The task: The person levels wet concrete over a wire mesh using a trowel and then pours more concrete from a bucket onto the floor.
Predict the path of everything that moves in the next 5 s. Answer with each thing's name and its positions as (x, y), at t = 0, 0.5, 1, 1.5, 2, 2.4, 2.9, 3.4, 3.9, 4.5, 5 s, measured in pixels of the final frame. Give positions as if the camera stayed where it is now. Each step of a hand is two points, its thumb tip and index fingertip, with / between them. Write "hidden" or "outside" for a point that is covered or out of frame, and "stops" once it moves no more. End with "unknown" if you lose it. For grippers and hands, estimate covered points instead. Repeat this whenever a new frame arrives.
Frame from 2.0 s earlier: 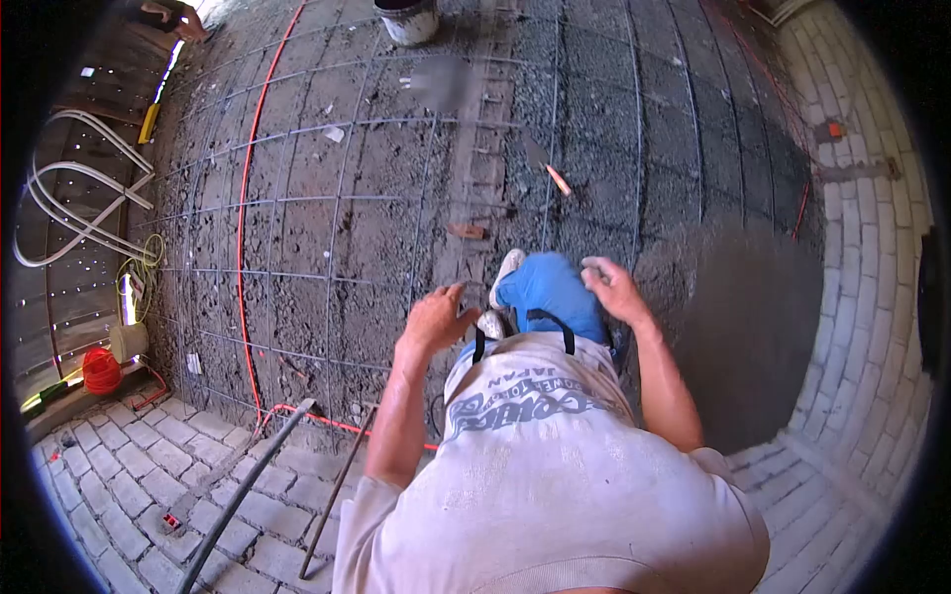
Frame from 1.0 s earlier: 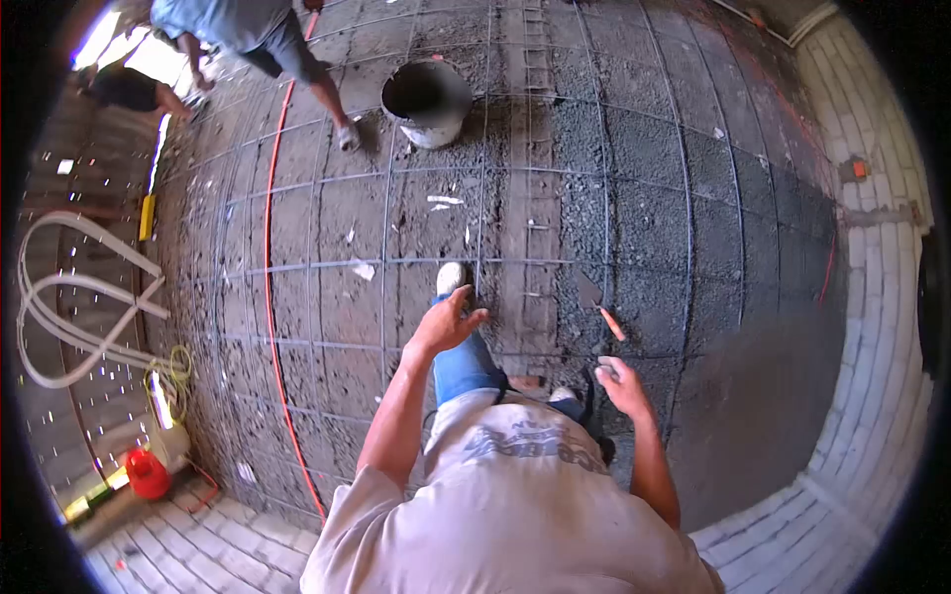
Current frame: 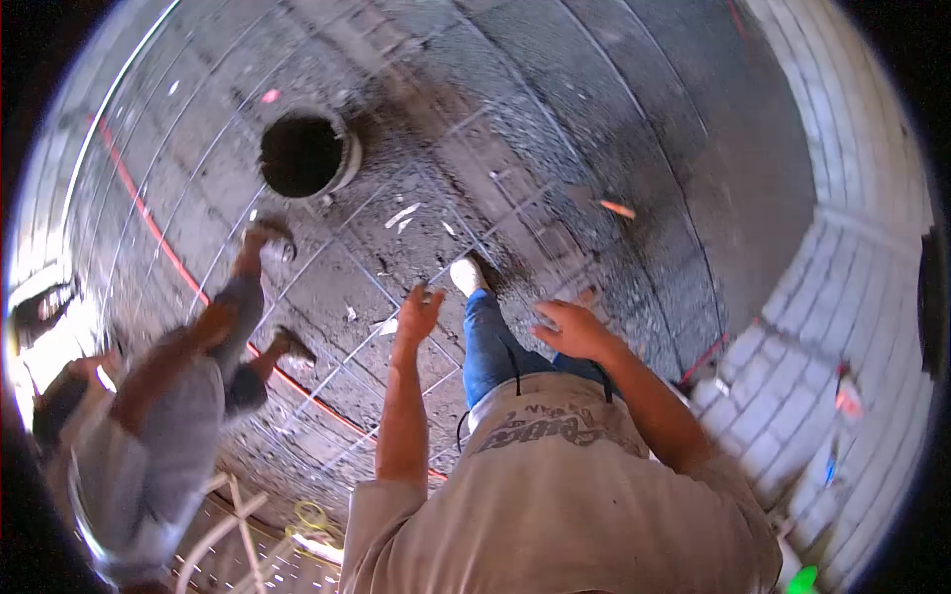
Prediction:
left hand: (442, 292)/(424, 282) (582, 380)/(570, 315) (630, 426)/(629, 386) (672, 419)/(677, 389) (695, 340)/(691, 312) (731, 267)/(721, 242) (765, 251)/(762, 233) (799, 295)/(797, 279) (806, 306)/(804, 291) (837, 280)/(834, 291) (824, 271)/(817, 268)
right hand: (536, 330)/(538, 308) (600, 393)/(614, 336) (646, 459)/(660, 417) (647, 448)/(647, 436) (693, 396)/(688, 386) (755, 338)/(749, 334) (796, 329)/(788, 324) (799, 341)/(791, 333) (791, 349)/(786, 345) (835, 295)/(838, 290) (785, 350)/(779, 354)

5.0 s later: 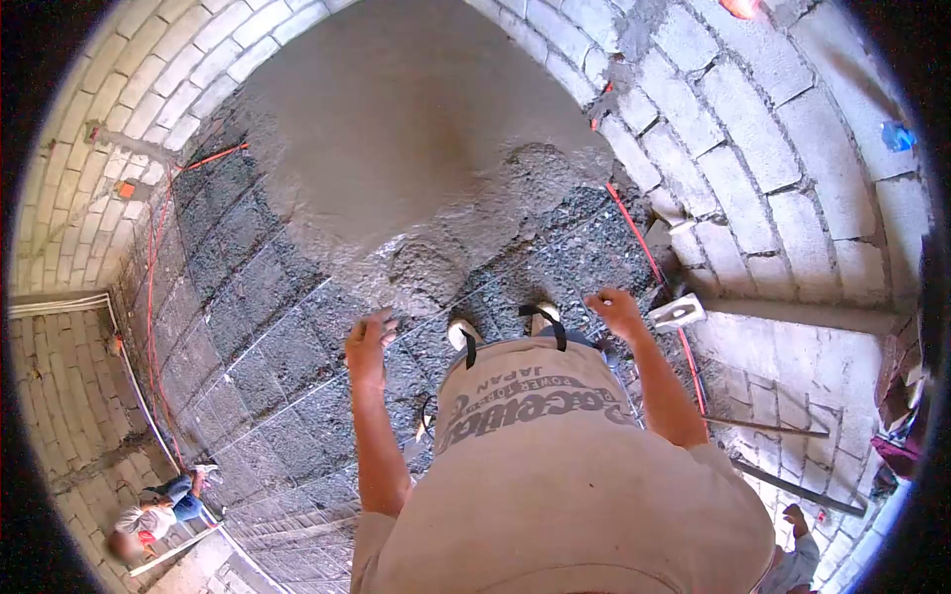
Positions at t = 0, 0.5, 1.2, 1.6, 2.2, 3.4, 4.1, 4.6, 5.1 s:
rectangular metal finishing trowel: (678, 313) (678, 313) (678, 313) (678, 313) (678, 313) (678, 313) (673, 306) (677, 318) (641, 214)
left hand: (375, 314)/(384, 309) (438, 392)/(433, 392) (412, 461)/(413, 453) (381, 465)/(375, 458) (291, 471)/(285, 457) (548, 233)/(536, 221) (599, 242)/(591, 242) (577, 251)/(569, 250) (574, 225)/(567, 224)
right hand: (587, 303)/(597, 304) (633, 366)/(646, 366) (587, 460)/(582, 459) (565, 467)/(559, 466) (549, 474)/(548, 467) (603, 238)/(602, 229) (667, 316)/(664, 310) (674, 325)/(672, 318) (642, 213)/(640, 206)

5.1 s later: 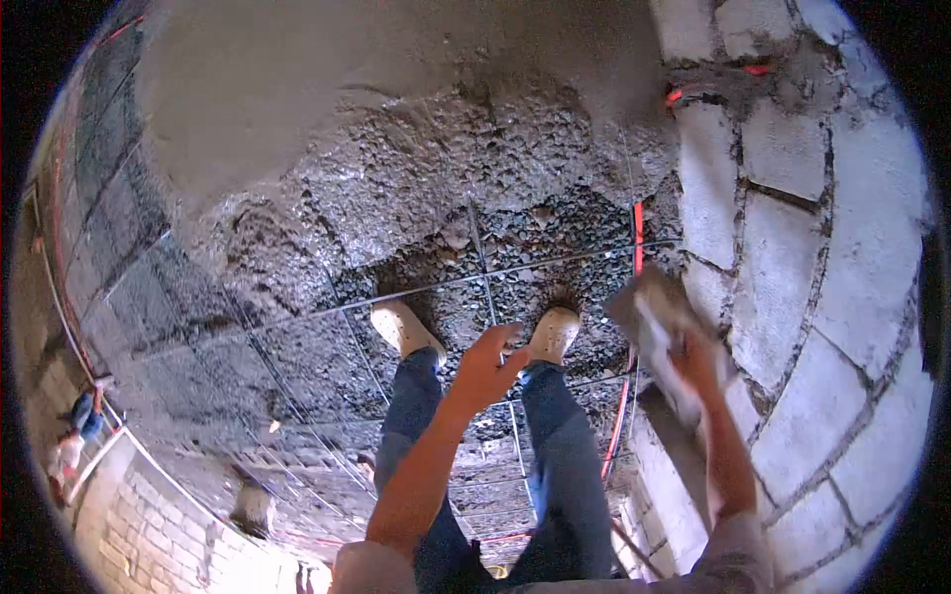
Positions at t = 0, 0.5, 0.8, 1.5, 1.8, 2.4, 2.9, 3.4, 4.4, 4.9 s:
rectangular metal finishing trowel: (669, 339) (476, 122) (493, 103) (532, 108) (510, 114) (506, 93) (355, 139) (450, 86) (574, 193) (622, 128)
left hand: (526, 351)/(516, 327) (412, 262)/(404, 236) (427, 278)/(421, 244) (391, 264)/(385, 232) (392, 271)/(385, 240) (375, 302)/(359, 272) (369, 348)/(348, 321) (368, 335)/(345, 304) (405, 280)/(394, 248) (404, 267)/(392, 233)
right hand: (672, 346)/(677, 327) (479, 129)/(488, 107) (493, 107)/(495, 85) (533, 116)/(535, 89) (512, 126)/(511, 104) (507, 86)/(515, 71) (346, 136)/(349, 115) (436, 81)/(446, 60) (574, 214)/(554, 203) (618, 143)/(603, 122)

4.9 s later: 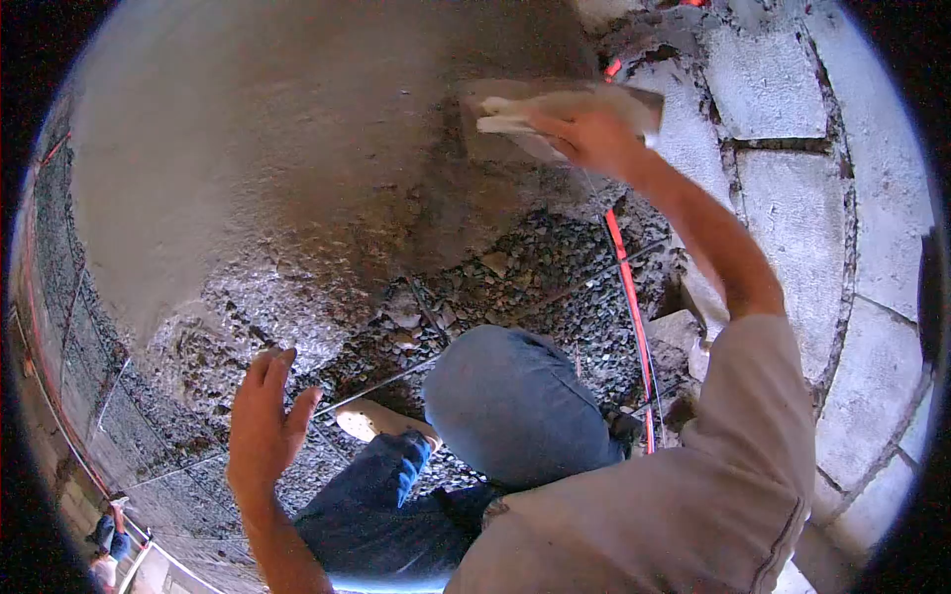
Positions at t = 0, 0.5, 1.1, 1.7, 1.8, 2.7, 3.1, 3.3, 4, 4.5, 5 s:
rectangular metal finishing trowel: (559, 122) (485, 144) (516, 105) (387, 121) (423, 95) (456, 22) (499, 21) (518, 40) (536, 61) (397, 41) (256, 130)
left hand: (313, 395)/(288, 355) (312, 397)/(288, 362) (304, 416)/(280, 383) (306, 413)/(279, 381) (308, 415)/(283, 384) (318, 463)/(297, 443) (319, 459)/(300, 442) (312, 454)/(289, 435) (296, 437)/(272, 414) (312, 469)/(287, 450) (312, 497)/(282, 475)
right hand: (559, 144)/(533, 122) (478, 143)/(475, 104) (511, 91)/(523, 69) (371, 121)/(365, 88) (402, 83)/(400, 49) outside outside (506, 19)/(531, 10) (540, 45)/(546, 41) (382, 20)/(390, 15) (241, 117)/(248, 109)

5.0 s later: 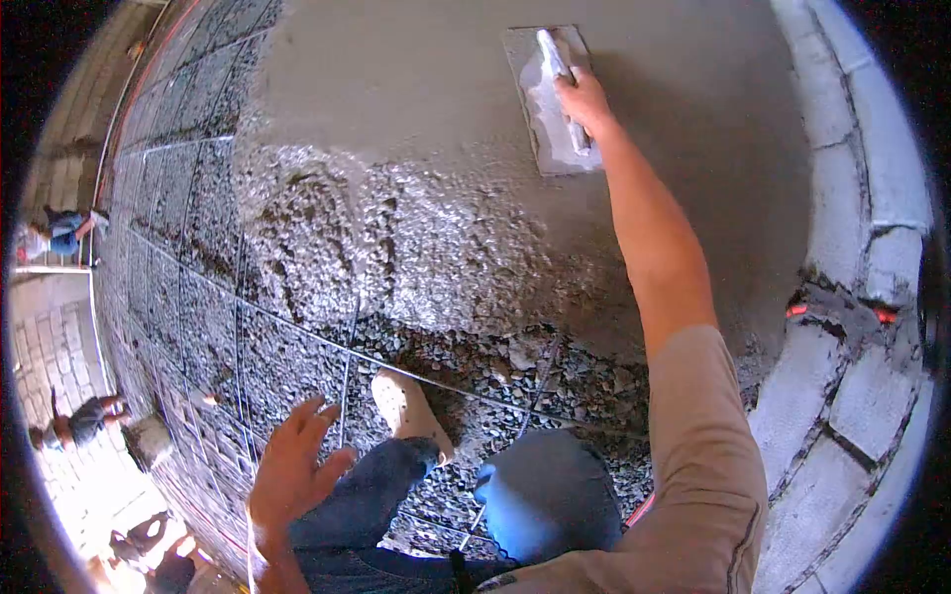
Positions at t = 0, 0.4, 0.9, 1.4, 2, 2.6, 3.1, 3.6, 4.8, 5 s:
rectangular metal finishing trowel: (556, 99) (455, 92) (373, 136) (473, 100) (735, 219) (732, 358) (779, 224) (765, 195) (790, 242) (784, 202)
left hand: (351, 457)/(333, 410) (323, 466)/(302, 426) (310, 470)/(293, 434) (334, 476)/(315, 429) (390, 436)/(386, 385) (480, 388)/(485, 333) (343, 387)/(332, 345) (235, 479)/(219, 461) (278, 417)/(263, 396) (260, 425)/(245, 406)
right hand: (558, 77)/(564, 78) (445, 73)/(452, 70) (353, 127)/(358, 119) (450, 88)/(465, 75) (750, 203)/(755, 209) (742, 355)/(755, 354) (791, 210)/(798, 212) (773, 180)/(779, 173) (797, 247)/(808, 237) (793, 204)/(802, 204)

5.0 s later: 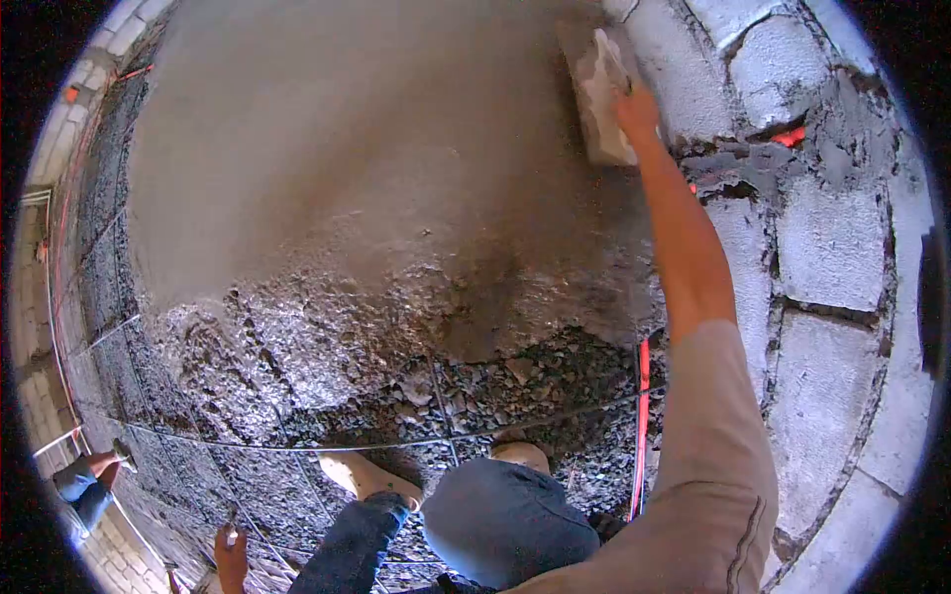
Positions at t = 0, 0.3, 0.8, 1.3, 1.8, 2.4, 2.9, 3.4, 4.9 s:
rectangular metal finishing trowel: (606, 95) (578, 87) (500, 74) (351, 101) (248, 169) (200, 254) (226, 389) (247, 392) (156, 363)
left hand: (242, 534)/(229, 525) (251, 552)/(244, 547) (253, 552)/(238, 539) (258, 561)/(244, 548) (265, 573)/(249, 557) (264, 574)/(250, 561) (235, 556)/(219, 541) (239, 551)/(229, 525) (189, 510)/(193, 494)
right hand: (615, 91)/(629, 84) (578, 73)/(595, 71) (498, 62)/(512, 55) (345, 85)/(361, 70) (238, 159)/(251, 142) (188, 253)/(186, 239) (224, 381)/(214, 374) (235, 385)/(248, 354) (164, 385)/(173, 386)

